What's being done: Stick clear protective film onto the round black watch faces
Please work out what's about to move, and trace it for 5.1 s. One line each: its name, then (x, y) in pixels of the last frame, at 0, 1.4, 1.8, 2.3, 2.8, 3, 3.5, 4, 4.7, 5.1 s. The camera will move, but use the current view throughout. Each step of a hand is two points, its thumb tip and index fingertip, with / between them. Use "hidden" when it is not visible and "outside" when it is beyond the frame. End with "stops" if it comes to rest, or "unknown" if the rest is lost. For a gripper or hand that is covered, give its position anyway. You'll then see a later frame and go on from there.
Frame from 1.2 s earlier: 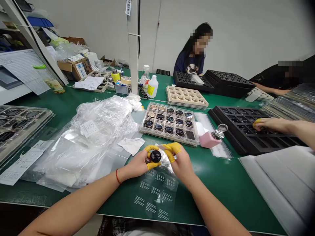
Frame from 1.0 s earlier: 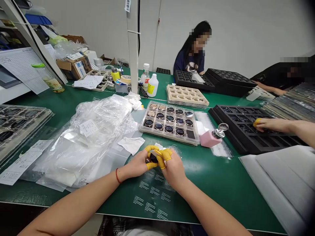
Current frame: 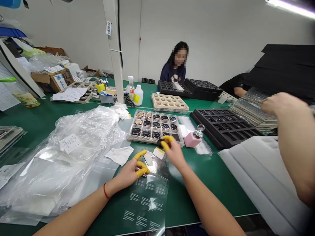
round black watch face: (161, 142) (176, 137) stops
round black watch face: (148, 115) (146, 119) (142, 166) (145, 167) (145, 164) (142, 160) (142, 159) (141, 158) (134, 149) (136, 151)
clear sheet of printed protective films: (145, 200) (145, 200) (145, 200) (145, 200) (145, 200) (145, 200) (145, 200) (145, 200) (148, 166) (151, 164)
small white wiping cloth: (149, 157) (149, 157) (149, 157) (149, 157) (148, 152) (155, 153) (140, 163) (140, 162) (149, 147) (149, 147)
left hand: (148, 169)/(147, 152) (146, 163)/(147, 154) (151, 175)/(151, 156) (150, 176)/(151, 158) (150, 172)/(149, 160) (148, 166)/(145, 154) (146, 167)/(145, 153) (146, 165)/(144, 153) (139, 155)/(135, 142) (141, 157)/(137, 145)
right hand: (162, 142)/(161, 138) (146, 122)/(144, 119) (151, 166)/(144, 165) (161, 162)/(158, 159) (151, 155)/(150, 156) (152, 155)/(151, 156) (144, 162)/(140, 163) (144, 163)/(139, 164) (156, 152)/(154, 146) (161, 150)/(160, 150)

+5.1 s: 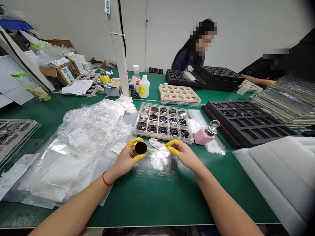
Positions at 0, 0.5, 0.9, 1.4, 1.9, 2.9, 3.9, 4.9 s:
round black watch face: (141, 148) (151, 160) (150, 161) (151, 160) (151, 161) (148, 158) (145, 157) (151, 124)
clear sheet of printed protective films: (156, 163) (151, 187) stops
small white and yellow scraper: hidden hidden hidden hidden hidden (161, 144) (150, 160) (168, 149)
left hand: (145, 154)/(141, 141) (156, 168)/(156, 153) (155, 169)/(156, 153) (155, 168)/(156, 153) (155, 169)/(156, 153) (154, 165)/(152, 151) (153, 164)/(150, 150) (149, 157)/(145, 141)
right hand: (168, 148)/(166, 147) (155, 155)/(156, 157) (154, 155)/(155, 158) (155, 156)/(155, 158) (157, 156)/(156, 158) (164, 148)/(161, 145) (160, 161)/(148, 162) (153, 122)/(153, 119)

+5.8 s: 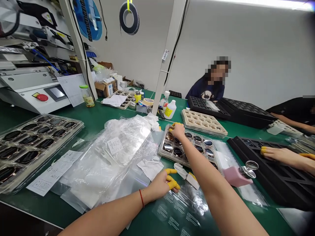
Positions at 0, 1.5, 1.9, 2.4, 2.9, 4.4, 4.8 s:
round black watch face: (171, 128) (179, 189) (173, 187) (176, 185) (176, 182) (181, 188) (181, 188)
small white wiping cloth: (181, 170) (181, 167) (177, 182) (176, 179) (183, 178) (185, 173) (185, 173)
left hand: (178, 185)/(177, 172) (186, 205)/(185, 184) (183, 198)/(185, 185) (184, 194)/(183, 180) (183, 192)/(180, 177) (189, 200)/(186, 182) (187, 199)/(185, 181)
right hand: (170, 129)/(172, 127) (182, 172)/(179, 167) (178, 190)/(174, 192) (181, 183)/(175, 181) (183, 178)/(179, 177) (187, 185)/(187, 185) (187, 185)/(187, 186)

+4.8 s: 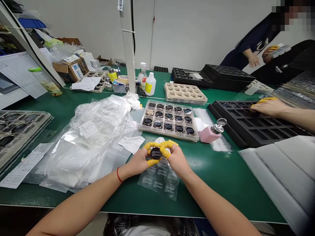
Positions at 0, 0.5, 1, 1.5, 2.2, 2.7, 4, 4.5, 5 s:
round black watch face: (156, 153) (156, 153) (156, 153) (156, 154) (154, 151) (156, 155) (153, 149) (155, 152) (152, 101)
small white and yellow scraper: hidden hidden hidden hidden (165, 144) (160, 146) (171, 143) stops
left hand: (160, 161)/(160, 147) (160, 161)/(159, 147) (160, 161)/(160, 147) (161, 161)/(160, 147) (160, 159)/(158, 146) (161, 163)/(161, 148) (157, 157)/(155, 143) (159, 161)/(157, 140) (157, 160)/(159, 146)
right hand: (160, 149)/(160, 151) (160, 150)/(160, 151) (161, 150)/(160, 151) (161, 148)/(160, 151) (166, 147)/(163, 144) (164, 149)/(161, 148) (173, 143)/(171, 143) (156, 149)/(155, 137) (151, 97)/(153, 98)

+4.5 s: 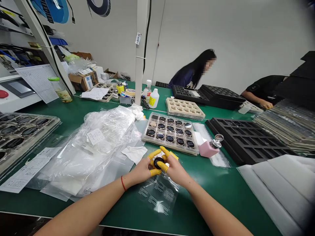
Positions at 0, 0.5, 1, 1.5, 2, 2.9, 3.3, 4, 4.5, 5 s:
round black watch face: (158, 163) (156, 114) (155, 116) stops
round black watch face: (153, 124) (153, 124) (152, 124) (157, 160) (159, 165) (157, 162) (157, 161) (156, 157) (158, 160) (160, 163)
clear sheet of printed protective films: (159, 191) (159, 191) (159, 191) (159, 191) (159, 191) (159, 191) (159, 191) (164, 181) (169, 179) (173, 181)
small white wiping cloth: (162, 152) (162, 152) (162, 152) (162, 152) (162, 152) (157, 165) (159, 164) (165, 154) stops
left hand: (163, 172)/(161, 151) (160, 171)/(162, 157) (160, 168)/(162, 157) (162, 162)/(163, 155) (165, 174)/(164, 155) (160, 171)/(162, 158) (160, 170)/(161, 156) (160, 162)/(157, 150) (162, 167)/(160, 154) (163, 172)/(163, 158)
right hand: (160, 160)/(159, 148) (156, 110)/(157, 111) (151, 125)/(154, 124) (161, 156)/(156, 155) (163, 165)/(161, 166) (159, 168)/(157, 170) (160, 166)/(157, 166) (163, 161)/(161, 162) (170, 157)/(170, 159) (165, 162)/(165, 163)

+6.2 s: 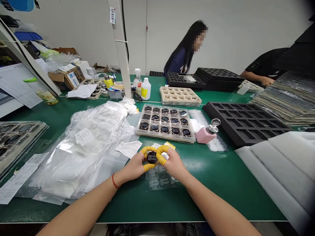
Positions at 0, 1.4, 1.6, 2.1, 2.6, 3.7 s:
round black watch face: (152, 157) (150, 157) (152, 158) (149, 156) (147, 151) (150, 107)
small white and yellow scraper: (170, 146) (152, 154) (155, 148) (151, 158) (152, 160) (167, 147)
left hand: (156, 165)/(156, 151) (156, 164)/(156, 151) (158, 165)/(158, 152) (156, 163)/(154, 149) (152, 159)/(150, 145) (147, 147)/(146, 142)
right hand: (159, 157)/(157, 156) (157, 156)/(153, 158) (161, 152)/(159, 155) (161, 158)/(153, 159) (162, 160)/(153, 162) (151, 105)/(151, 105)

